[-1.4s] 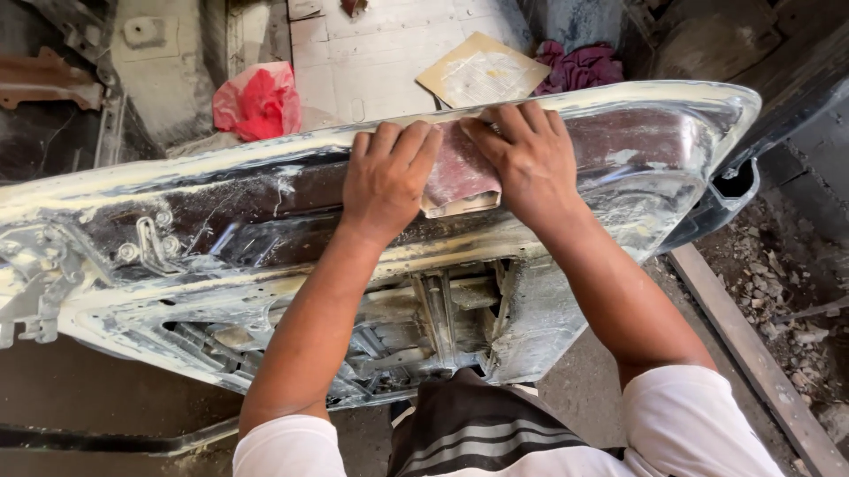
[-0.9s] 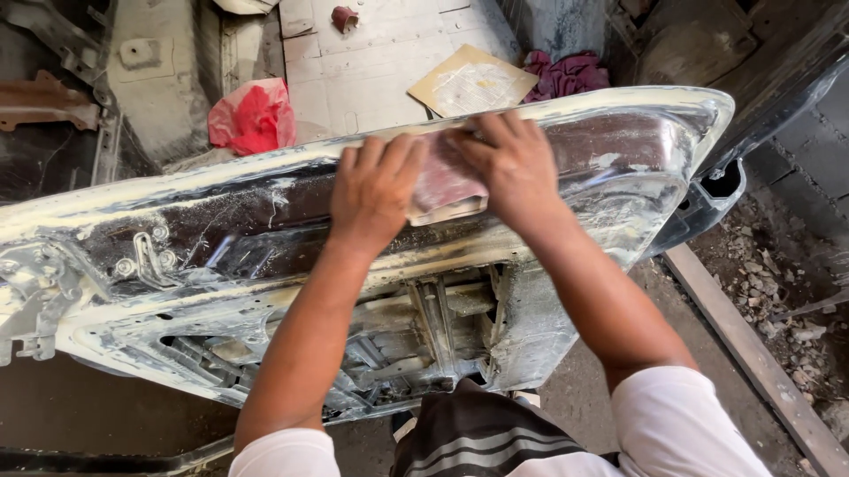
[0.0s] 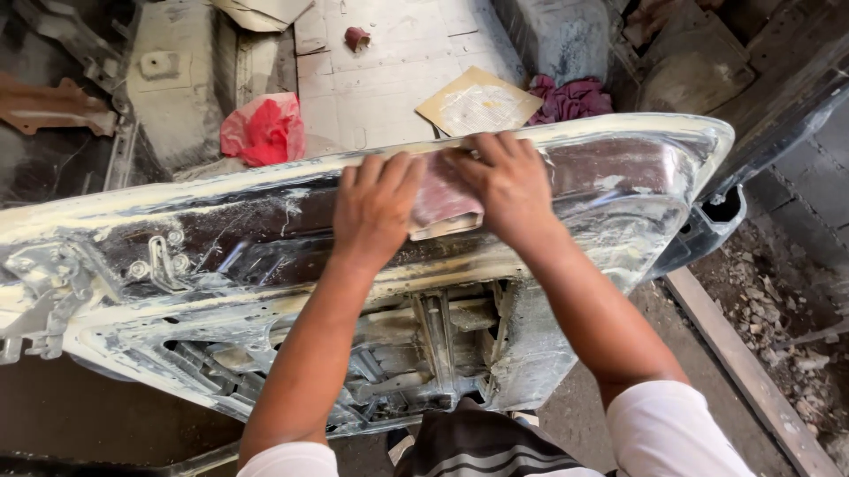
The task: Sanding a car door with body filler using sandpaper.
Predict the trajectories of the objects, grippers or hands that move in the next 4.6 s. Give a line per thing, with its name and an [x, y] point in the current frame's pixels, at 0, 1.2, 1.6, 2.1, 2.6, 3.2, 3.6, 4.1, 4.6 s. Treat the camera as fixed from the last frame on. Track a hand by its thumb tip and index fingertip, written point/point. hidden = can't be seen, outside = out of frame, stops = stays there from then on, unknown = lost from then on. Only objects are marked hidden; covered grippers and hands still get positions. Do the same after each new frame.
folded maroon sandpaper: [444, 195] [452, 196] [557, 177] [389, 211] [552, 178] [465, 191] [500, 153] [424, 120] [475, 125]
left hand: [410, 183]/[415, 157] [407, 179]/[422, 155] [513, 161]/[524, 141] [356, 201]/[370, 169] [381, 177]/[335, 139] [371, 178]/[336, 137] [419, 191]/[371, 122] [412, 145]/[397, 131] [437, 134]/[436, 139]
right hand: [459, 166]/[450, 152] [472, 172]/[456, 149] [584, 172]/[557, 132] [411, 186]/[388, 162] [568, 163]/[548, 139] [480, 178]/[454, 159] [493, 166]/[483, 150] [459, 151]/[481, 115] [458, 151]/[491, 130]

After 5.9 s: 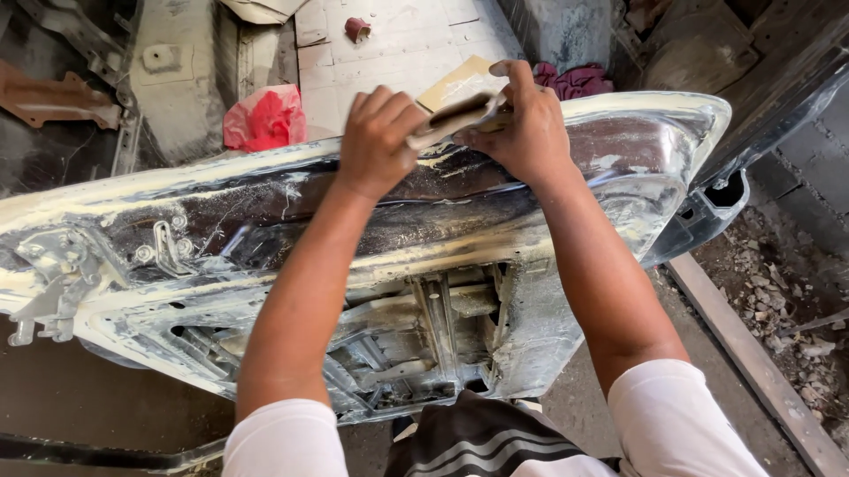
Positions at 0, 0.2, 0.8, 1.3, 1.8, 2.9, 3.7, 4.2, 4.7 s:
folded maroon sandpaper: [454, 121] [420, 123] [479, 114] [486, 108] [479, 117] [308, 86] [325, 81] [339, 105] [368, 105]
left hand: [421, 112]/[418, 130] [405, 116]/[387, 135] [435, 109]/[428, 126] [442, 117]/[448, 121] [428, 108]/[427, 124] [333, 118]/[319, 105] [348, 115]/[345, 106] [361, 133]/[354, 123] [360, 140]/[355, 124]
right hand: [457, 137]/[494, 72] [463, 137]/[498, 70] [460, 148]/[504, 68] [466, 144]/[512, 63] [467, 143]/[514, 63] [327, 214]/[337, 148] [503, 141]/[537, 99] [450, 181]/[471, 134] [383, 141]/[377, 117]

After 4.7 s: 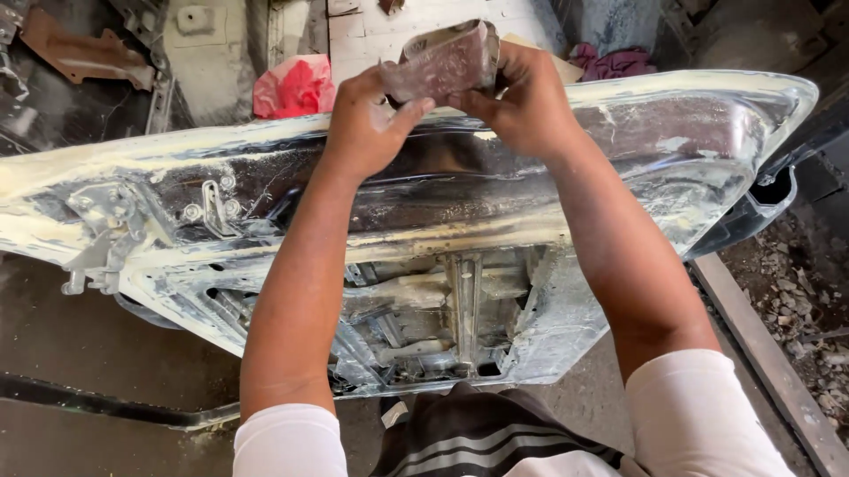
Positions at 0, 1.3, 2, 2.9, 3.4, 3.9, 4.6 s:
folded maroon sandpaper: [444, 66] [436, 103] [360, 112] [400, 157] [370, 159] [360, 157] [413, 156]
left hand: [429, 104]/[426, 86] [367, 128]/[308, 60] [315, 143]/[272, 58] [318, 138]/[333, 71] [305, 129]/[326, 96] [295, 128]/[327, 104] [292, 134]/[318, 94]
right hand: [455, 107]/[454, 79] [435, 101]/[453, 96] [393, 106]/[396, 98] [411, 141]/[409, 125] [387, 146]/[370, 126] [371, 148]/[355, 123] [413, 150]/[396, 130]

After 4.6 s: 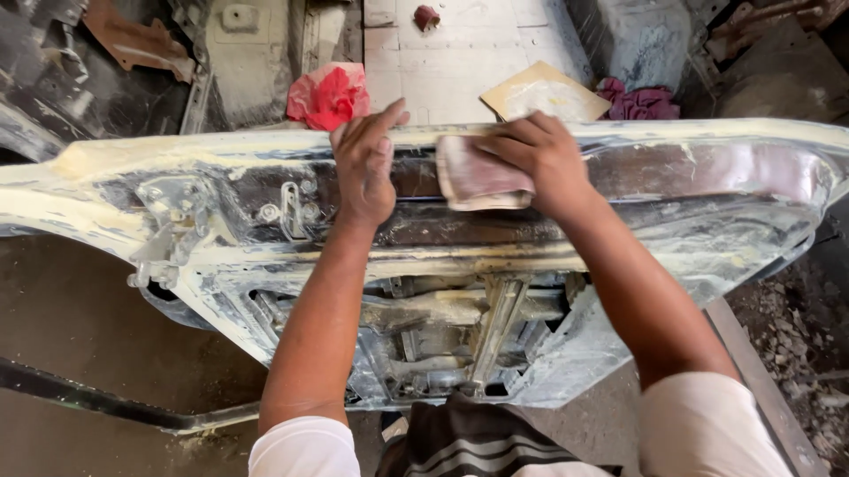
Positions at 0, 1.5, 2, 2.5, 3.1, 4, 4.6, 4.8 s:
folded maroon sandpaper: [484, 172] [479, 178] [497, 177] [514, 178] [498, 176] [534, 187] [494, 178] [444, 177]
left hand: [382, 138]/[404, 103] [401, 143]/[413, 100] [400, 145]/[416, 100] [400, 148]/[416, 101] [400, 151]/[416, 105] [394, 153]/[413, 106] stops
right hand: [484, 166]/[472, 146] [487, 183]/[468, 148] [500, 183]/[483, 148] [514, 182]/[501, 150] [520, 184]/[494, 146] [534, 191]/[524, 154] [501, 178]/[489, 145] [456, 171]/[439, 147]

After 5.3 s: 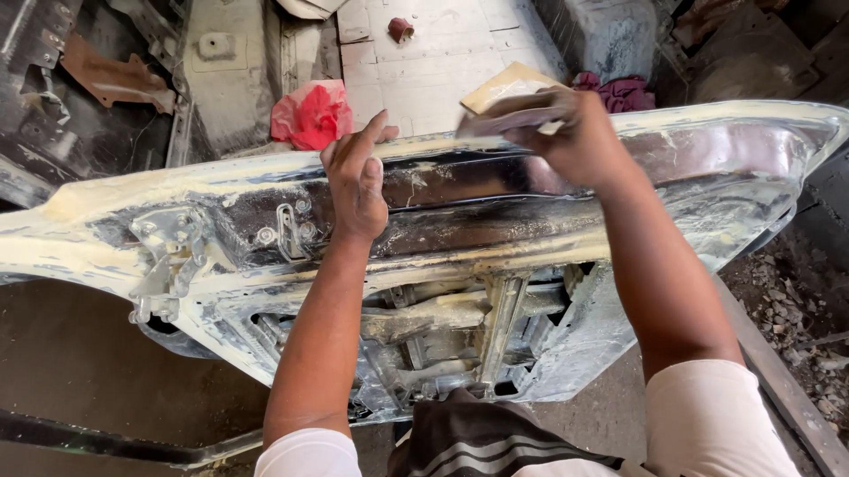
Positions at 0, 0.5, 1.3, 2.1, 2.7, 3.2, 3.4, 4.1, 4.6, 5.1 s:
folded maroon sandpaper: [512, 115] [477, 120] [404, 132] [414, 134] [394, 137] [423, 131] [477, 124] [528, 120] [493, 126] [467, 113]
left hand: [372, 161]/[386, 114] [367, 160]/[358, 99] [362, 163]/[315, 101] [360, 163]/[309, 95] [365, 164]/[314, 99] [368, 162]/[314, 94] [362, 166]/[311, 95] [369, 162]/[317, 97] [366, 164]/[319, 93] [448, 150]/[445, 131]
right hand: [512, 130]/[510, 120] [472, 140]/[493, 115] [418, 146]/[426, 123] [424, 144]/[433, 122] [416, 147]/[425, 127] [432, 143]/[441, 123] [475, 137]/[489, 116] [526, 142]/[550, 104] [501, 148]/[512, 117] [489, 154]/[516, 117]

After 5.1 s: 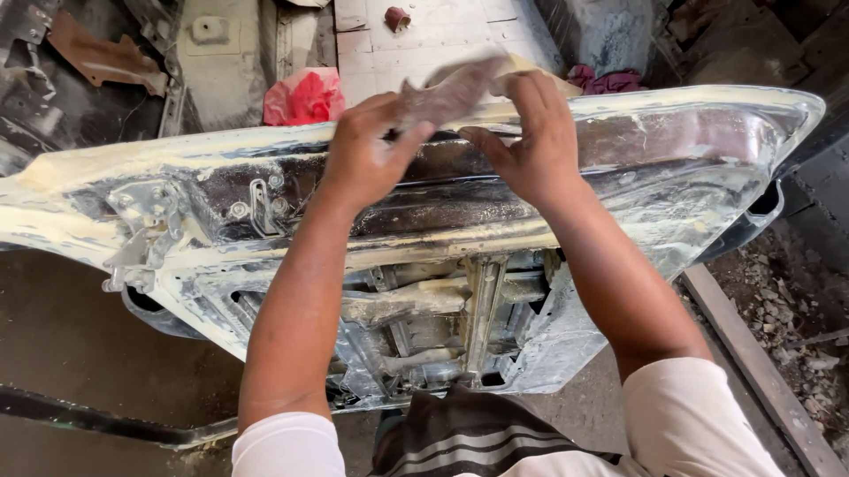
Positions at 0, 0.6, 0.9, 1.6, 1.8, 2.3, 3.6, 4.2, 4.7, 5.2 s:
folded maroon sandpaper: [451, 93] [253, 96] [224, 89] [354, 119] [386, 133] [374, 157] [382, 118] [311, 117] [311, 126] [363, 158]
left hand: [432, 130]/[430, 111] [297, 127]/[263, 96] [256, 114]/[226, 84] [359, 120]/[352, 123] [392, 129]/[370, 131] [375, 153]/[363, 139] [380, 111]/[368, 122] [328, 124]/[316, 123] [323, 128]/[310, 124] [370, 152]/[360, 137]
right hand: [472, 134]/[499, 97] [308, 192]/[325, 140] [442, 133]/[461, 111] [447, 117]/[446, 108] [443, 123]/[443, 106] [448, 123]/[442, 106] [445, 125]/[442, 110] [445, 123]/[441, 111] [448, 124]/[442, 111] [452, 123]/[443, 108]

